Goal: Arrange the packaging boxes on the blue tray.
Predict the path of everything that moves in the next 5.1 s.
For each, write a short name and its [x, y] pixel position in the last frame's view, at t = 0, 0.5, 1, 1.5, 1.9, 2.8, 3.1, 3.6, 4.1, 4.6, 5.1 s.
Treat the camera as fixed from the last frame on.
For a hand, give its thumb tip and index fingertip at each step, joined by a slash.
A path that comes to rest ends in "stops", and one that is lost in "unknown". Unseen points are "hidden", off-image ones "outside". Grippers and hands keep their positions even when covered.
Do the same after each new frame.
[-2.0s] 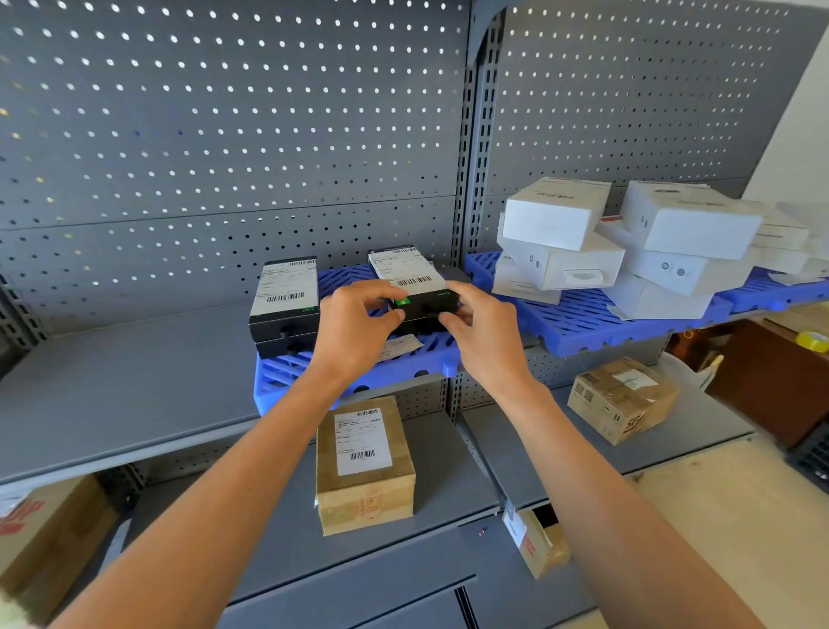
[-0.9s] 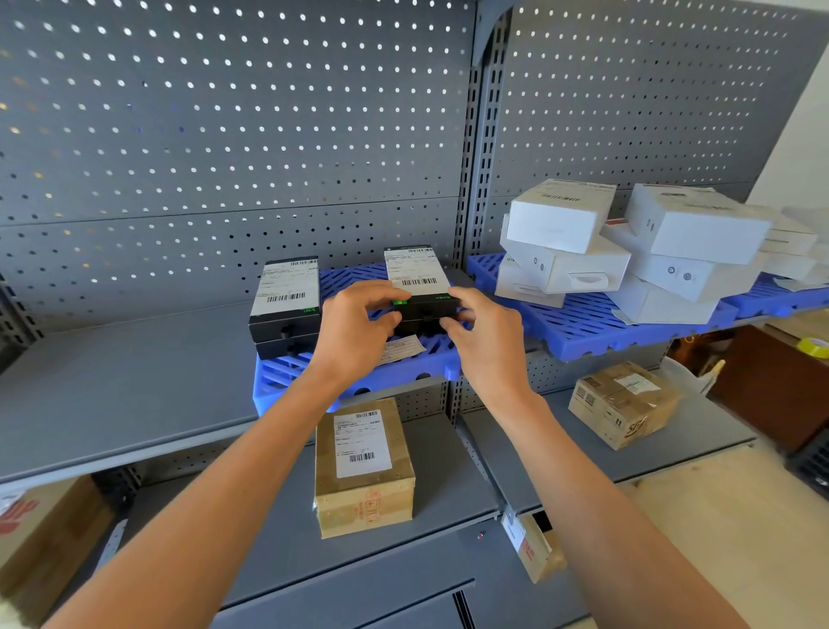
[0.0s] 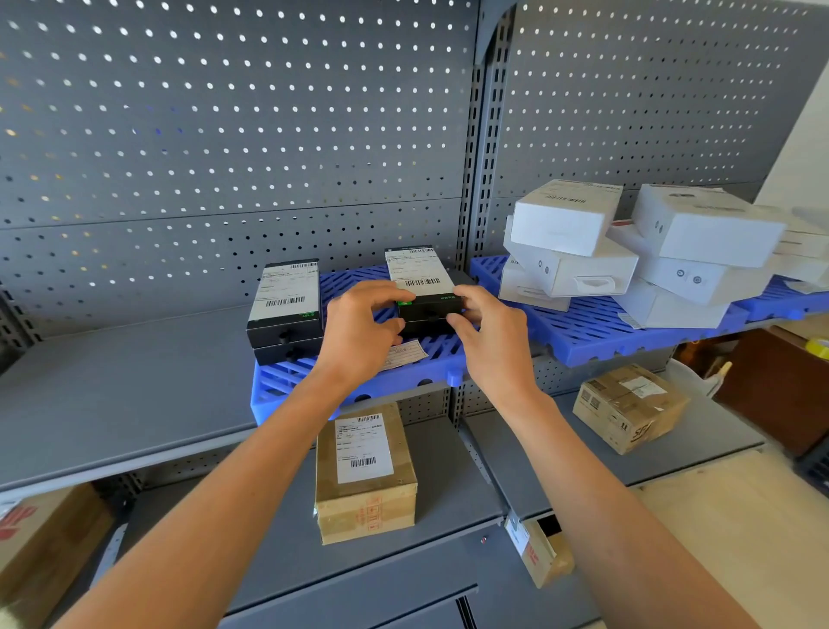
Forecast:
stack of black boxes with green sticker: [421, 287] [410, 284] [409, 287] [405, 290] stops
left hand: [395, 325]/[410, 298] [387, 318]/[401, 293] [384, 318]/[396, 297] [387, 322]/[396, 302] [381, 309]/[389, 293] [258, 341]/[258, 306] [263, 345]/[266, 314] [271, 343]/[276, 318] [307, 319]/[318, 302] [458, 318]/[464, 277] [548, 291]/[513, 222]
right hand: [455, 315]/[454, 286] [452, 314]/[443, 284] [449, 317]/[442, 285] [449, 321]/[438, 289] [449, 316]/[435, 281] [322, 330]/[314, 288] [319, 341]/[312, 292] [328, 338]/[326, 296] [369, 320]/[364, 289] [547, 339]/[553, 299] [618, 304]/[637, 260]

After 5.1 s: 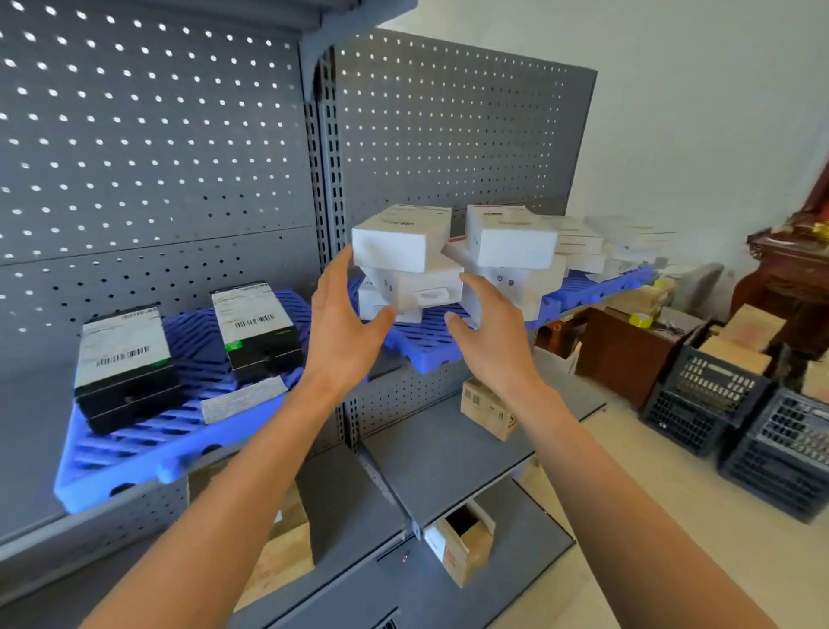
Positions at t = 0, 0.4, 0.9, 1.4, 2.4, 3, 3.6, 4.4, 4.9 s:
left hand: [389, 308]/[348, 248] [403, 288]/[352, 228] [386, 288]/[351, 231] [380, 285]/[355, 238] [373, 281]/[363, 237] [363, 290]/[359, 232] [382, 300]/[372, 241] [384, 315]/[370, 254] [385, 317]/[370, 252]
right hand: [451, 311]/[461, 271] [438, 294]/[453, 252] [411, 289]/[435, 248] [419, 267]/[426, 242] [431, 259]/[423, 240] [423, 296]/[416, 243] [424, 309]/[413, 246] [428, 319]/[428, 250] [430, 320]/[430, 250]

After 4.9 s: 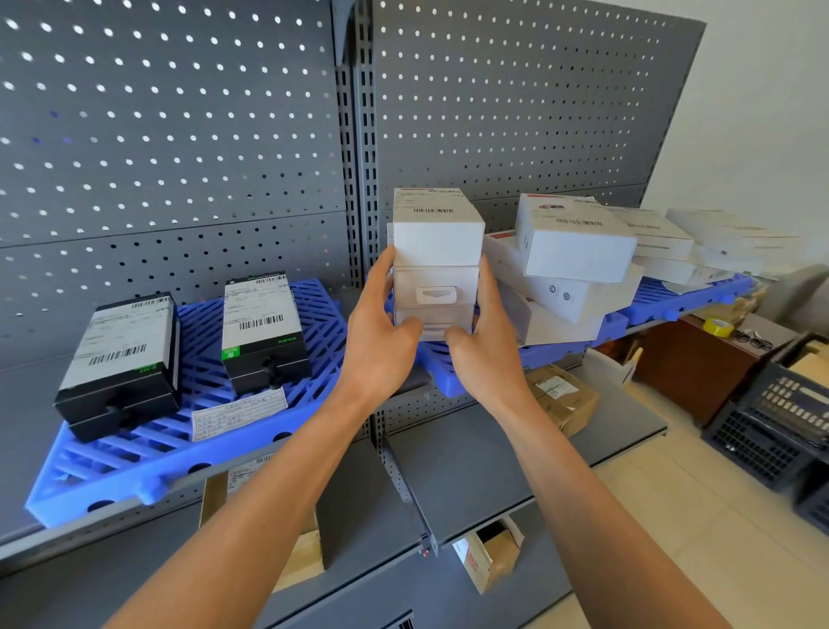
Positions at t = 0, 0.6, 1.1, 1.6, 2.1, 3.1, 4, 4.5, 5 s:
left hand: [406, 329]/[395, 250] [408, 328]/[395, 247] [405, 325]/[400, 252] [404, 325]/[398, 260] [412, 328]/[401, 266] [512, 395]/[485, 326] [573, 303]/[557, 240] [589, 291]/[572, 240] [576, 286]/[557, 239]
right hand: [460, 337]/[468, 251] [458, 334]/[461, 253] [459, 332]/[459, 251] [456, 332]/[464, 247] [467, 335]/[467, 266] [608, 402]/[641, 330] [627, 275]/[632, 240] [636, 265]/[613, 246] [631, 261]/[604, 254]

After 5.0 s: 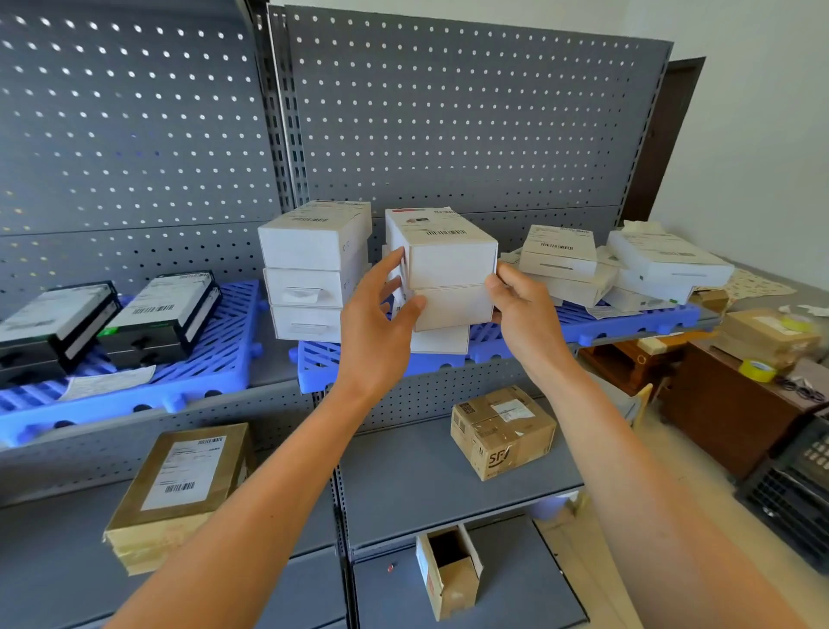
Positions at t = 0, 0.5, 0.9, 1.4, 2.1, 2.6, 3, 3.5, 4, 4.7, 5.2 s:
stack of thick white boxes: [440, 278] [438, 278] [436, 278] [436, 278] [432, 278] [433, 278] [448, 266] [452, 260] stops
left hand: [417, 296]/[401, 249] [407, 295]/[395, 254] [396, 289]/[389, 243] [396, 290]/[389, 248] [388, 328]/[397, 257] [389, 336]/[397, 258] [410, 312]/[423, 241] [430, 308]/[426, 240] [440, 314]/[426, 249] [429, 300]/[426, 263] [320, 291]/[329, 263]
right hand: [492, 276]/[470, 268] [487, 273]/[471, 259] [480, 275]/[472, 256] [481, 282]/[468, 261] [457, 339]/[466, 272] [453, 347]/[462, 275] [479, 316]/[462, 259] [486, 308]/[472, 256] [478, 312]/[495, 249] [477, 315]/[482, 261] [380, 303]/[382, 252]

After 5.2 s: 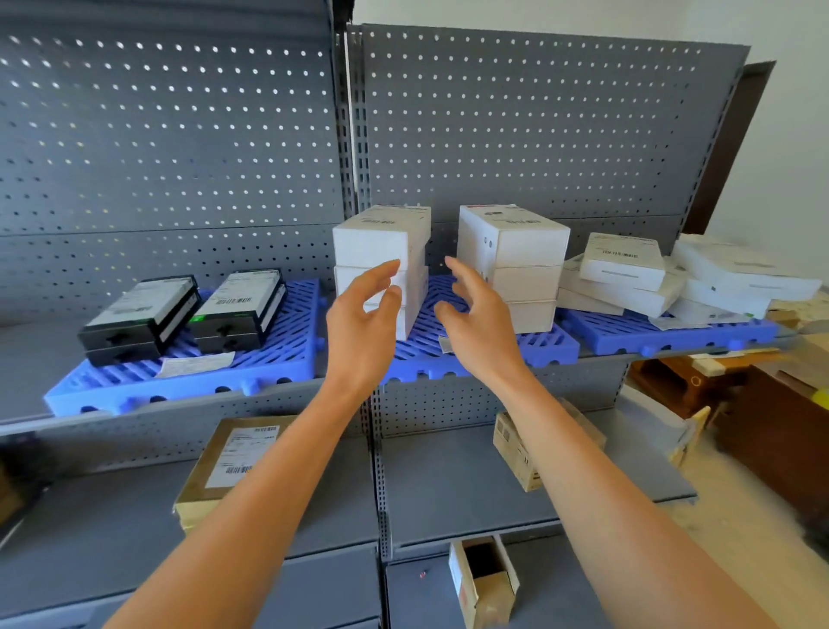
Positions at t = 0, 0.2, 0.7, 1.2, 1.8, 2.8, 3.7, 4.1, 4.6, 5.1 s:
stack of white boxes with handles: [382, 266] [382, 266] [380, 268] [381, 270] [382, 270] [385, 268] [411, 270] stops
left hand: [391, 289]/[400, 262] [349, 281]/[354, 252] [347, 274]/[343, 229] [343, 274]/[344, 228] [342, 281]/[340, 230] [356, 297]/[353, 241] [405, 311]/[390, 246] [412, 305]/[384, 253] [412, 327]/[399, 289] [506, 391]/[493, 356]
right hand: [445, 303]/[449, 253] [406, 296]/[425, 251] [382, 258]/[411, 227] [390, 255]/[407, 228] [389, 256]/[407, 233] [386, 308]/[390, 245] [435, 306]/[430, 246] [432, 308]/[439, 250] [455, 331]/[473, 269] [568, 405]/[586, 335]

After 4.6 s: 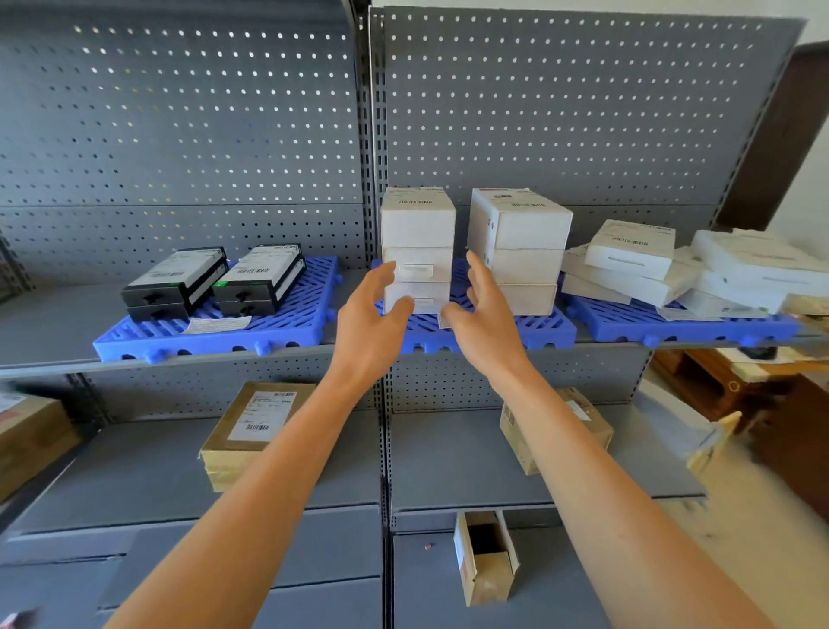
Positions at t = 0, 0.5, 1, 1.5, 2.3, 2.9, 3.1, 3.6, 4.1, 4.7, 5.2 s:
stack of flat white boxes: [755, 274] [755, 274] [755, 274] [755, 274] [754, 270] [746, 272] [737, 273] [724, 271] [718, 270] stops
left hand: [406, 300]/[397, 264] [482, 362]/[476, 330] [654, 359]/[642, 323] [795, 319]/[770, 265] [807, 297]/[765, 240] [733, 300]/[741, 247] [715, 296]/[726, 247] [714, 290]/[710, 244] [710, 295]/[706, 241] [712, 309]/[713, 245] [721, 298]/[712, 243]
right hand: [448, 306]/[470, 249] [544, 380]/[569, 316] [727, 388]/[760, 331] outside outside/[823, 260] outside/[809, 261] [820, 272]/[798, 261] [798, 268]/[781, 256] [791, 270]/[773, 255] [783, 279]/[771, 259] [782, 278]/[770, 256]

